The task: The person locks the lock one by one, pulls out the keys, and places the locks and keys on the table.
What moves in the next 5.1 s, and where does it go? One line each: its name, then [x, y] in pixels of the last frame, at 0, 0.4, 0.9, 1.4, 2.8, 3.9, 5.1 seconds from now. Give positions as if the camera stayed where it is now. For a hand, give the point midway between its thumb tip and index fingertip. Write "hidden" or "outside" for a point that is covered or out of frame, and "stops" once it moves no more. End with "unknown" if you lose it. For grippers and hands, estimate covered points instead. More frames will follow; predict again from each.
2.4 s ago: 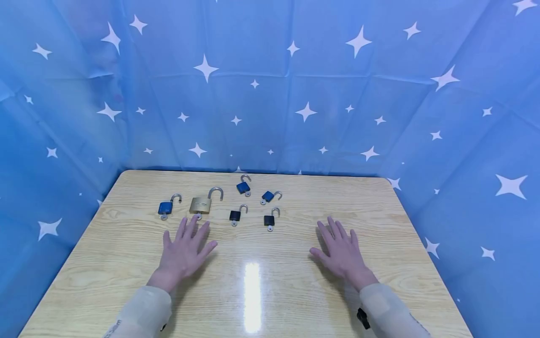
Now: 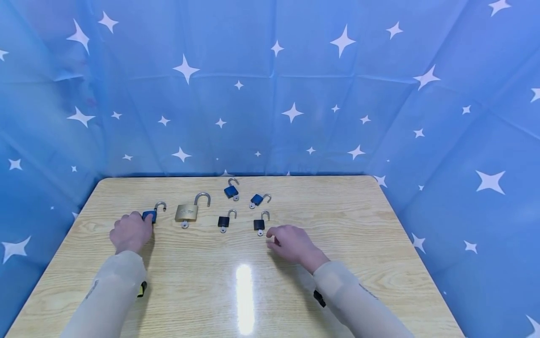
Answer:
blue padlock: [150, 215] [150, 216] [150, 216] [148, 220] [222, 234] [255, 246] [262, 250]
small silver key: hidden hidden hidden hidden [221, 249] [254, 261] [261, 265]
left hand: [149, 220] [150, 223] [153, 223] [148, 219] [226, 235] [260, 247] [268, 251]
right hand: [274, 242] [271, 244] [271, 245] [269, 247] [272, 246] [274, 226] [267, 230]

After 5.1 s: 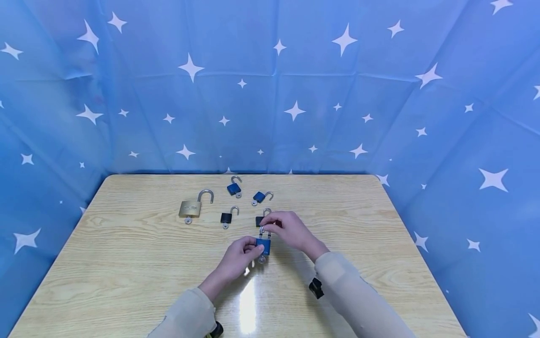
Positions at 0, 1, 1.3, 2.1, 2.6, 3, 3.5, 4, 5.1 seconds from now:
blue padlock: [263, 245] [265, 246] [265, 245] [265, 244] [263, 245] [263, 245] [261, 244] [257, 241] [255, 233]
small silver key: [262, 260] [266, 260] [267, 259] [267, 258] [264, 259] [264, 259] [263, 259] [260, 255] [259, 246]
left hand: [270, 247] [275, 251] [274, 249] [274, 247] [272, 248] [272, 249] [271, 247] [268, 243] [264, 234]
right hand: [268, 226] [267, 227] [267, 227] [266, 230] [266, 232] [265, 231] [265, 227] [271, 237] [267, 246]

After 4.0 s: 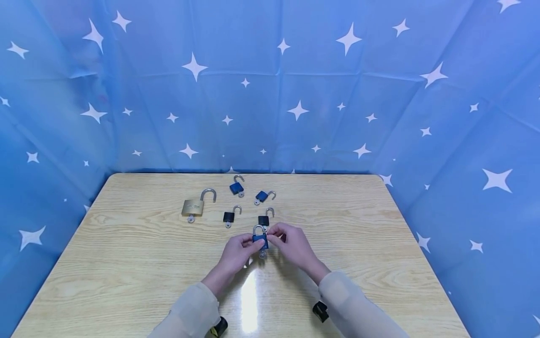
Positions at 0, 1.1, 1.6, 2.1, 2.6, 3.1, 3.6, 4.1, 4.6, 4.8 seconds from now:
blue padlock: [260, 240] [257, 232] [259, 231] [257, 231] [251, 229] [246, 230] [242, 234] [236, 242] stops
small silver key: [262, 254] [261, 245] [263, 243] [261, 244] [259, 248] [255, 256] [255, 260] [249, 263] [242, 266] [241, 265]
left hand: [270, 243] [267, 233] [267, 234] [267, 233] [261, 230] [254, 230] [249, 236] [240, 247] stops
right hand: [274, 236] [269, 245] [268, 245] [268, 244] [267, 251] [264, 260] [262, 266] [257, 270] [251, 271] [251, 272]

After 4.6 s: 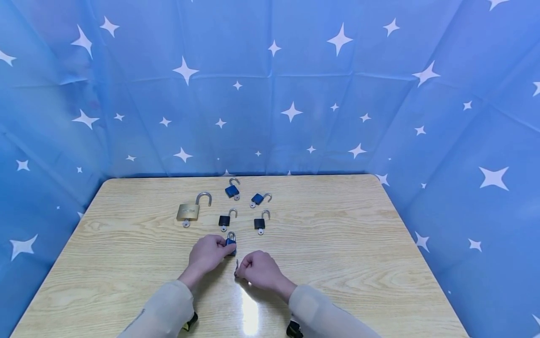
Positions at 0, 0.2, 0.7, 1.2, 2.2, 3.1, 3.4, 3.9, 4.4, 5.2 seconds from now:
small silver key: [237, 269] [236, 269] [228, 271] stops
left hand: [236, 249] [237, 248] [233, 246] [231, 245] [222, 242] [216, 237] [211, 232] [199, 224] [186, 209] [190, 212]
right hand: [246, 275] [246, 276] [237, 277] [234, 277] [236, 274] [261, 249] [280, 239] [302, 229] [309, 229] [307, 230]

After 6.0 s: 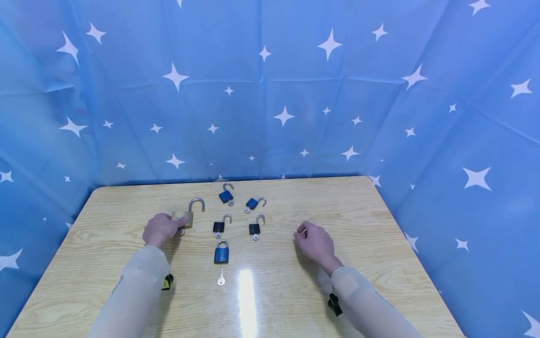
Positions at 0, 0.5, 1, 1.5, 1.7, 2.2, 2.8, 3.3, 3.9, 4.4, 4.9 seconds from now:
large brass padlock with key: [183, 218] [183, 218] [182, 218] [186, 215] [192, 214] [218, 224] [245, 242] [254, 248] stops
left hand: [184, 221] [184, 219] [187, 224] [185, 215] [194, 216] [221, 225] [249, 241] [260, 247] stops
right hand: [304, 234] [303, 234] [302, 235] [300, 234] [298, 234] [297, 234] [298, 232] [288, 225] [282, 221] [276, 222] [270, 224]

